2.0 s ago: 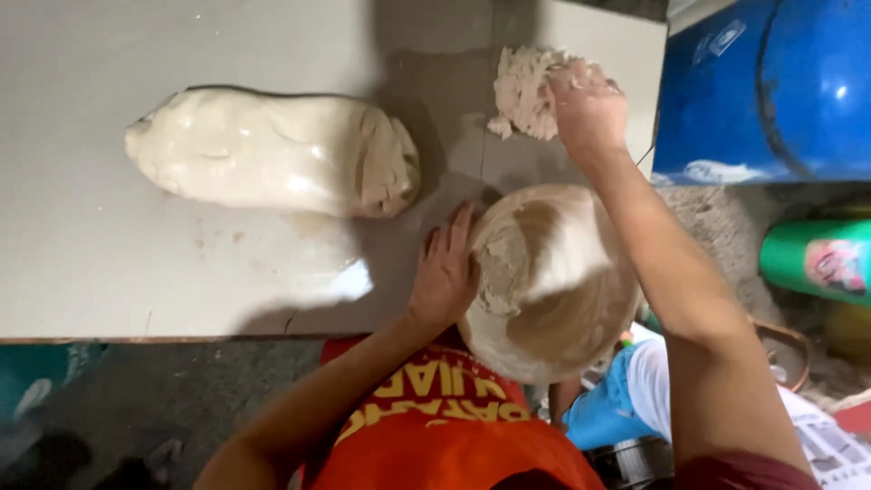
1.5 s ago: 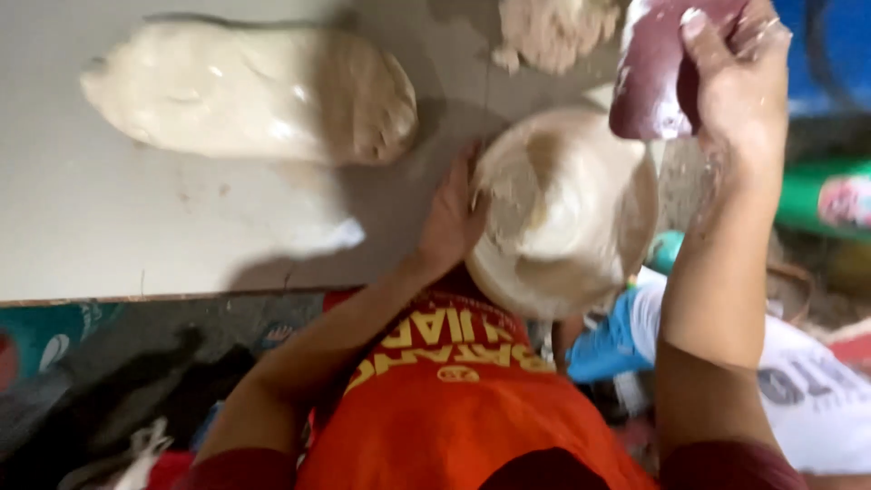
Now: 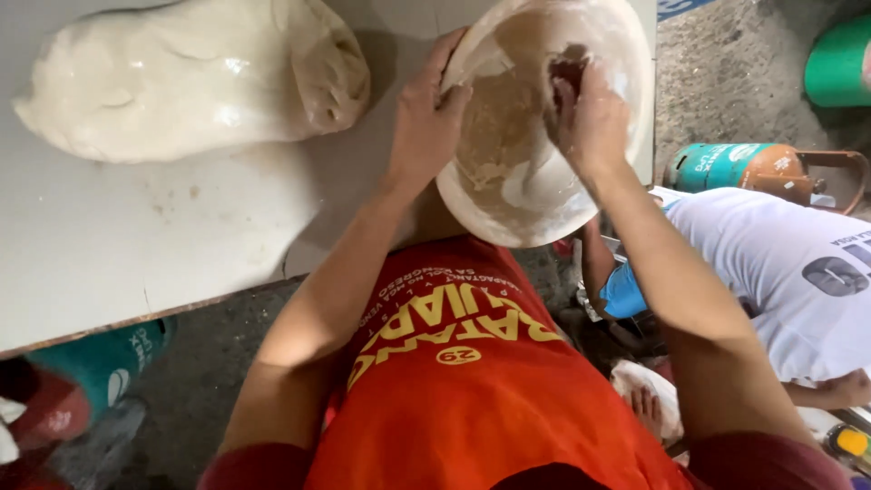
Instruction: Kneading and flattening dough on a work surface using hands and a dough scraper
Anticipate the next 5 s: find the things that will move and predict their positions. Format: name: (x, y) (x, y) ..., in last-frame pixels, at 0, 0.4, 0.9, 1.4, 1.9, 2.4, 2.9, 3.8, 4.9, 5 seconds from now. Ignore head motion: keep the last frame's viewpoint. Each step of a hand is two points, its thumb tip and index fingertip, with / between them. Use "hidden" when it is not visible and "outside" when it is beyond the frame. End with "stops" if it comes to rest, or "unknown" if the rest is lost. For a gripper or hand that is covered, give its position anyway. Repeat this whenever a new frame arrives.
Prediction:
white plastic mixing bowl: (542, 116) (560, 123) (529, 115) (540, 127) (554, 134) (513, 137) (502, 138) stops
dark red dough scraper: (568, 79) (500, 109) (501, 142) (494, 185) (554, 172) (546, 187) (526, 64) outside outside (196, 5)
left hand: (469, 76)/(476, 31) (491, 68)/(517, 15) (446, 52)/outside (454, 79)/(470, 24) (494, 88)/(527, 24) (430, 138)/(411, 96) (484, 128)/(423, 77) outside (207, 43)/(233, 38) (215, 62)/(218, 32)
right hand: (562, 84)/(585, 67) (508, 99)/(505, 78) (514, 159)/(499, 130) (467, 157)/(474, 147) (544, 148)/(548, 145) (551, 146)/(562, 140) (562, 44)/(563, 38) (547, 20)/outside outside outside

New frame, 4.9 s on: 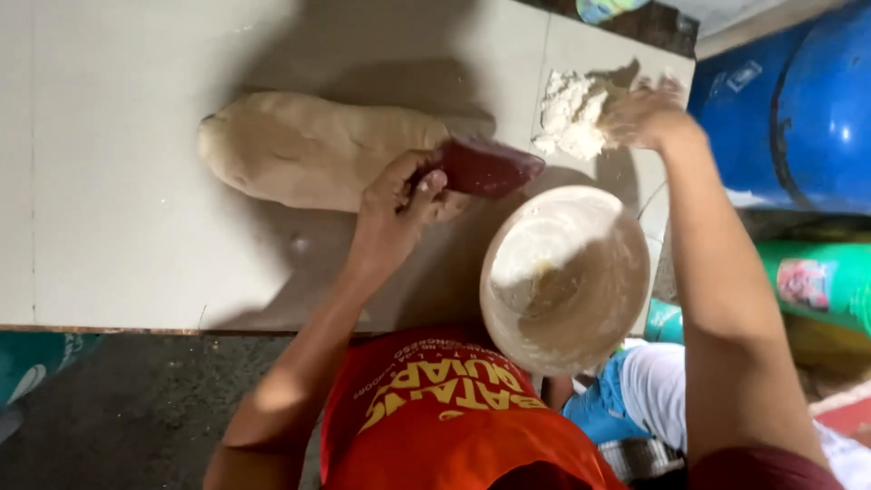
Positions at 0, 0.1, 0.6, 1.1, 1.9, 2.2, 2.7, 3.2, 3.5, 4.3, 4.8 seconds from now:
white plastic mixing bowl: (565, 280) (565, 280) (565, 280) (565, 280) (565, 280) (565, 280) (585, 276) (331, 274) outside hidden hidden
dark red dough scraper: (490, 166) (488, 175) (535, 127) (596, 132) (559, 72) outside (210, 0) (200, 15) stops
left hand: (444, 177)/(452, 175) (441, 189)/(455, 174) (489, 177)/(503, 165) (561, 130)/(558, 106) (525, 51)/(517, 61) outside (524, 284)/(502, 250) (335, 364)/(334, 354) (4, 467)/outside unknown
right hand: (624, 127)/(607, 114) (626, 127)/(630, 98) (656, 82)/(684, 78) (627, 118)/(635, 107) (571, 194)/(551, 166) (646, 130)/(634, 107) (590, 110)/(581, 102) (583, 103)/(613, 55) (571, 72)/(599, 28) (679, 219)/(596, 129) (521, 152)/(605, 88)

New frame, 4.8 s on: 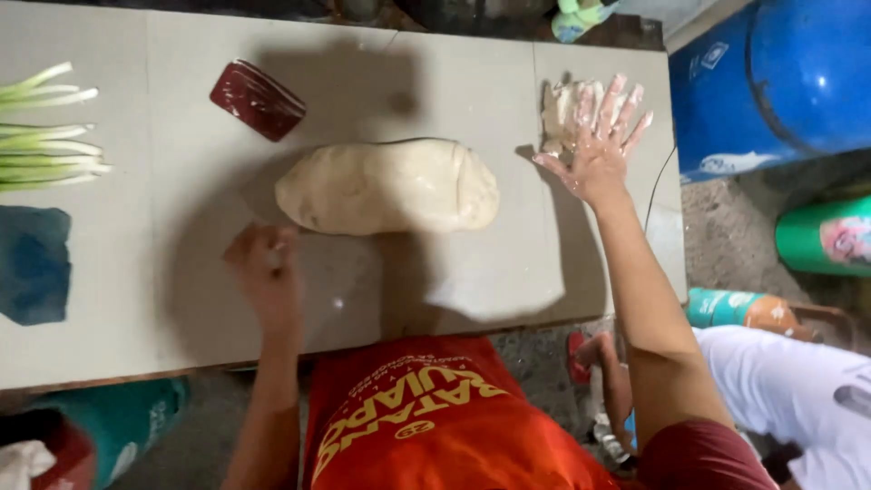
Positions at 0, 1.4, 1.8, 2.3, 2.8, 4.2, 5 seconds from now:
small rough dough lump: (577, 117) (578, 126) (574, 118) (574, 121) stops
left hand: (280, 231)/(294, 241) (494, 191)/(493, 146) (511, 261)/(498, 256) (441, 264)/(436, 251) (422, 266)/(419, 254) (387, 307)/(387, 288) (410, 291)/(406, 289)
right hand: (534, 156)/(591, 89) (603, 142)/(617, 121) (542, 141)/(563, 99) (626, 145)/(613, 131) (701, 165)/(703, 145) (572, 126)/(578, 109) (559, 172)/(582, 128)

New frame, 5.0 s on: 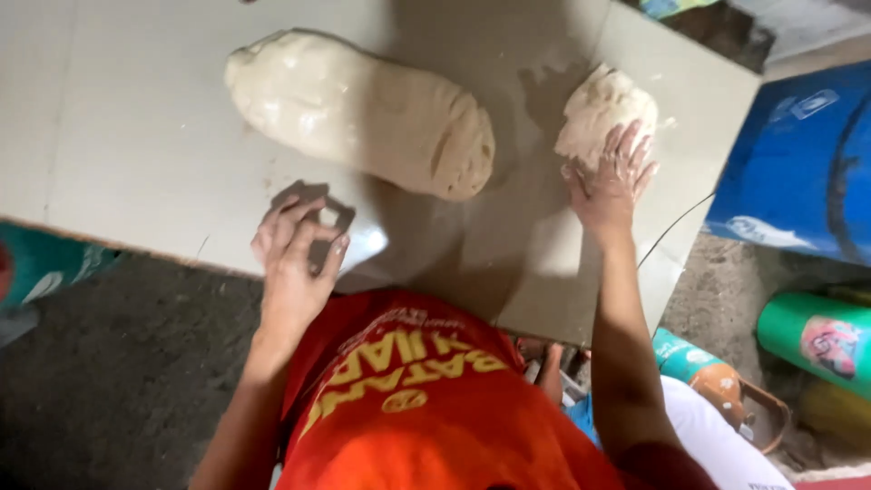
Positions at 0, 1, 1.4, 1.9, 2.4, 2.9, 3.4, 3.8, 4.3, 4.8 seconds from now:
small rough dough lump: (608, 120) (606, 124) (601, 117) (592, 123) (561, 116) (562, 128) hidden hidden hidden hidden
dark teal cloth: hidden outside outside outside outside (195, 178) (435, 459) outside outside (426, 430)
left hand: (344, 239)/(339, 236) (324, 255)/(322, 238) (204, 205)/(212, 196) (208, 188)/(201, 177) (16, 45)/outside (193, 178)/(200, 145) (448, 468)/(490, 451) outside outside (457, 458)/(465, 461)
right hand: (573, 168)/(621, 128) (553, 156)/(604, 110) (666, 178)/(636, 105) (672, 170)/(633, 105) (567, 141)/(608, 120) (525, 255)/(534, 230) outside outside outside outside

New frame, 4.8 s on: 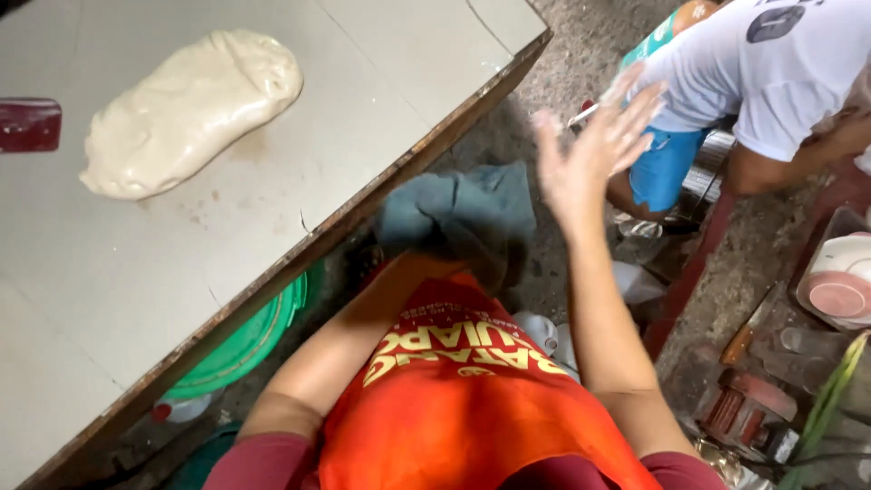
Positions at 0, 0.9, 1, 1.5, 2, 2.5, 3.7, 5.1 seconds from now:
dark teal cloth: (460, 220) (513, 207) (517, 194) (487, 177) (535, 216) (508, 189) (549, 218) (566, 241)
left hand: (483, 196)/(498, 197) (506, 175)/(507, 191) (505, 174)/(511, 181) (489, 194)/(492, 186) (509, 200)/(531, 180) (493, 158)/(528, 130) (576, 201)/(561, 192) (547, 250)/(533, 192)
right hand: (543, 115)/(638, 76) (493, 256)/(507, 252) (512, 264)/(521, 260) (565, 294)/(521, 241) (648, 127)/(609, 57) (571, 182)/(563, 123) (735, 220)/(650, 175) (580, 214)/(573, 216)

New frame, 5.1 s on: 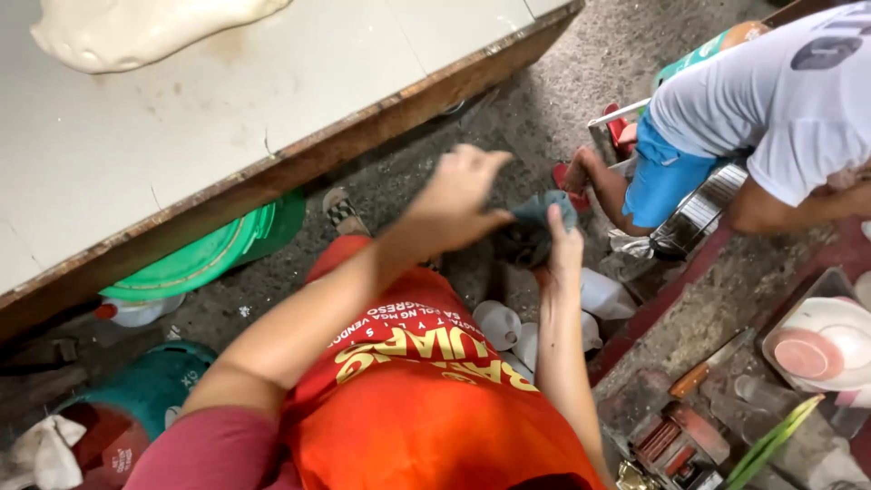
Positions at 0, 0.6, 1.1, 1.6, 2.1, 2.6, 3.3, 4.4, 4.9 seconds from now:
dark teal cloth: (536, 226) outside outside outside (420, 28) outside outside stops
left hand: (504, 223)/(504, 156) (180, 119)/(178, 102) (126, 80)/(123, 73) (197, 20)/(197, 11) (148, 70)/(130, 30) outside outside outside outside
right hand: (555, 199)/(549, 202) outside outside outside (417, 27)/(419, 21) (33, 166)/outside outside outside outside

